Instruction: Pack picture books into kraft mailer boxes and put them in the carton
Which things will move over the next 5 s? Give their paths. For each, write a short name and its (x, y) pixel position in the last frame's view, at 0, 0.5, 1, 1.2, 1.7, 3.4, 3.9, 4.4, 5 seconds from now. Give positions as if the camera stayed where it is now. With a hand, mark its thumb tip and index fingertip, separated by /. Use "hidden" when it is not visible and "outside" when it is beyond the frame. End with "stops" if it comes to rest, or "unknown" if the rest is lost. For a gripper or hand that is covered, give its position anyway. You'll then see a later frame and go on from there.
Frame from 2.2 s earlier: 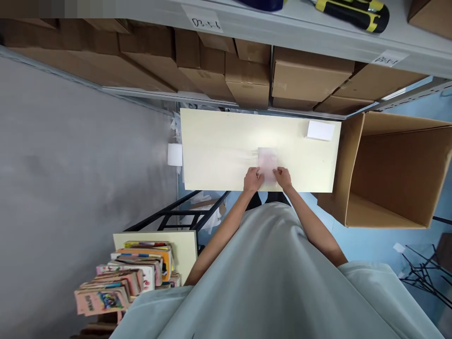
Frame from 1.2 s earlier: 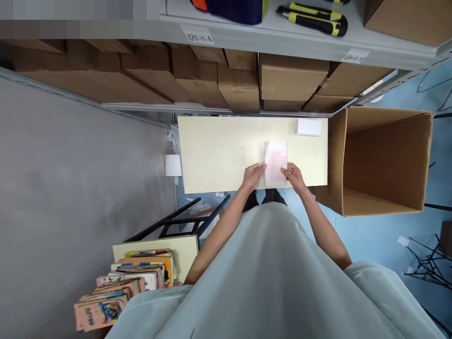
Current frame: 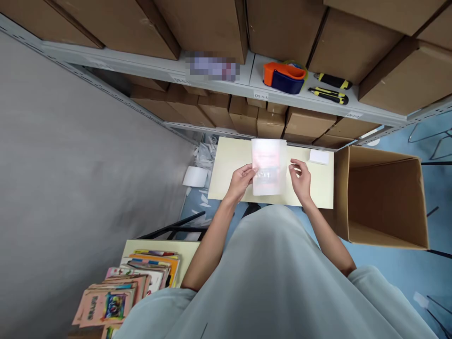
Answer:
pink booklet in translucent sleeve: (269, 167) (246, 160) (227, 154) stops
left hand: (259, 168)/(260, 167) (231, 161)/(233, 157) unknown
right hand: (288, 165)/(286, 163) (249, 158)/(254, 155) (230, 153)/(232, 151) (231, 155)/(232, 153) (234, 154)/(235, 153) unknown

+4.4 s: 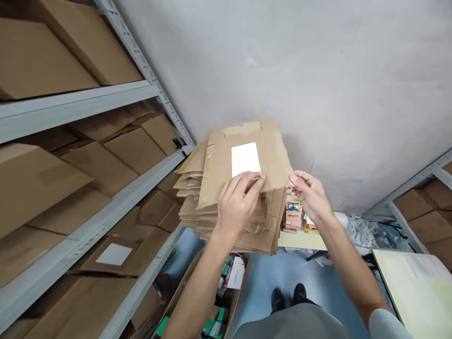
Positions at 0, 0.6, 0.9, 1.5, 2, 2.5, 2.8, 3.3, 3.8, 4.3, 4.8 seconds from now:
small kraft mailer box: (244, 162) outside outside outside outside outside outside outside outside outside outside
left hand: (256, 188)/(268, 179) outside/(446, 215) outside outside outside outside outside outside outside outside outside
right hand: (292, 176)/(292, 178) outside outside outside outside outside outside outside outside outside outside

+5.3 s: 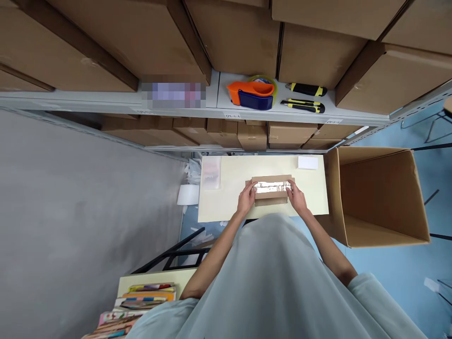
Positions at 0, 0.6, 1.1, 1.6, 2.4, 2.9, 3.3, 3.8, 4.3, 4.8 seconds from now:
orange and blue tape dispenser: (252, 93) (252, 93) (252, 93) (250, 94) (274, 178) (279, 190) (281, 197) (284, 189) (274, 177) (272, 179)
left hand: (255, 189)/(257, 183) (253, 188)/(254, 182) (238, 146)/(238, 136) (243, 101)/(242, 90) (247, 184)/(251, 177) (255, 192)/(259, 189) (256, 199)/(257, 200) (239, 190)/(240, 192) (241, 182)/(241, 185) (244, 183)/(243, 185)
right hand: (288, 189)/(288, 182) (287, 188)/(286, 182) (277, 155)/(277, 145) (247, 102)/(255, 92) (271, 193)/(277, 183) (276, 207)/(281, 193) (278, 214)/(285, 204) (283, 197)/(292, 195) (268, 184)/(284, 180) (266, 185)/(281, 183)

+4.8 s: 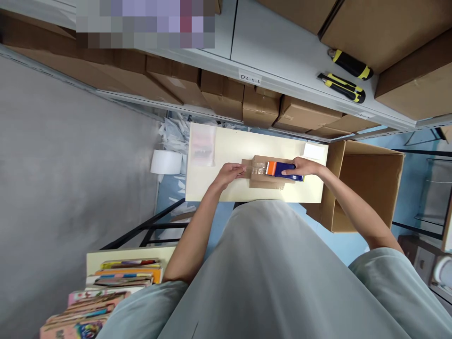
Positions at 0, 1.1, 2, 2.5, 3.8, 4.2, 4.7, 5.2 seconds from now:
small kraft mailer box: (269, 171) (272, 176) (288, 176) (282, 176) stops
orange and blue tape dispenser: (284, 169) (287, 175) (320, 178) (329, 179) (324, 181) (318, 181) (324, 161) (281, 41)
left hand: (250, 168)/(246, 169) (270, 188)/(260, 164) (271, 182)/(275, 162) (267, 182)/(270, 163) (298, 185)/(303, 169) (299, 186)/(304, 170) (320, 175)/(327, 151) (272, 79)/(264, 26)
right hand: (280, 177)/(293, 174) (280, 184)/(294, 180) (316, 184)/(323, 184) (330, 185)/(330, 184) (322, 186)/(326, 187) (315, 182)/(316, 182) (322, 167)/(326, 162) (275, 61)/(290, 43)

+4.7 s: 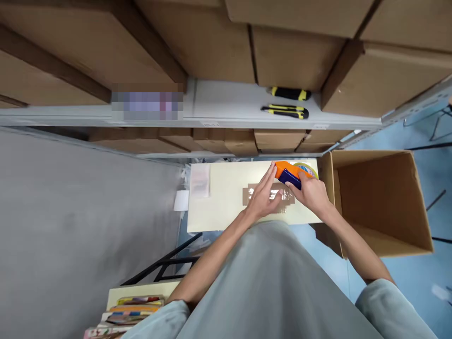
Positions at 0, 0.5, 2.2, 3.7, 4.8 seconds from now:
small kraft mailer box: (270, 197) (270, 197) (270, 196) (260, 191) (260, 192)
orange and blue tape dispenser: (294, 175) (220, 94) (224, 98) stops
left hand: (280, 191)/(276, 167) (219, 121)/(201, 91) (256, 192)/(254, 187) (232, 196)/(237, 198) (247, 206)/(243, 193)
right hand: (288, 182)/(297, 177) (214, 110)/(228, 94) unknown

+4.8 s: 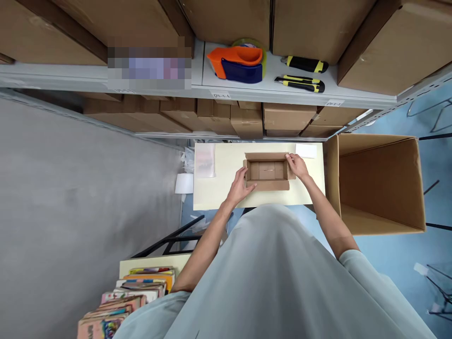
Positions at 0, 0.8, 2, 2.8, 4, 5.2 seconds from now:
pink booklet in translucent sleeve: (205, 160) (205, 160) (204, 163) (273, 166) (268, 162) (266, 171)
right hand: (287, 155)/(285, 160) (282, 151)/(284, 150) (203, 167)/(207, 166) (282, 170)/(279, 168) (277, 160)/(272, 157) (299, 167)/(303, 162)

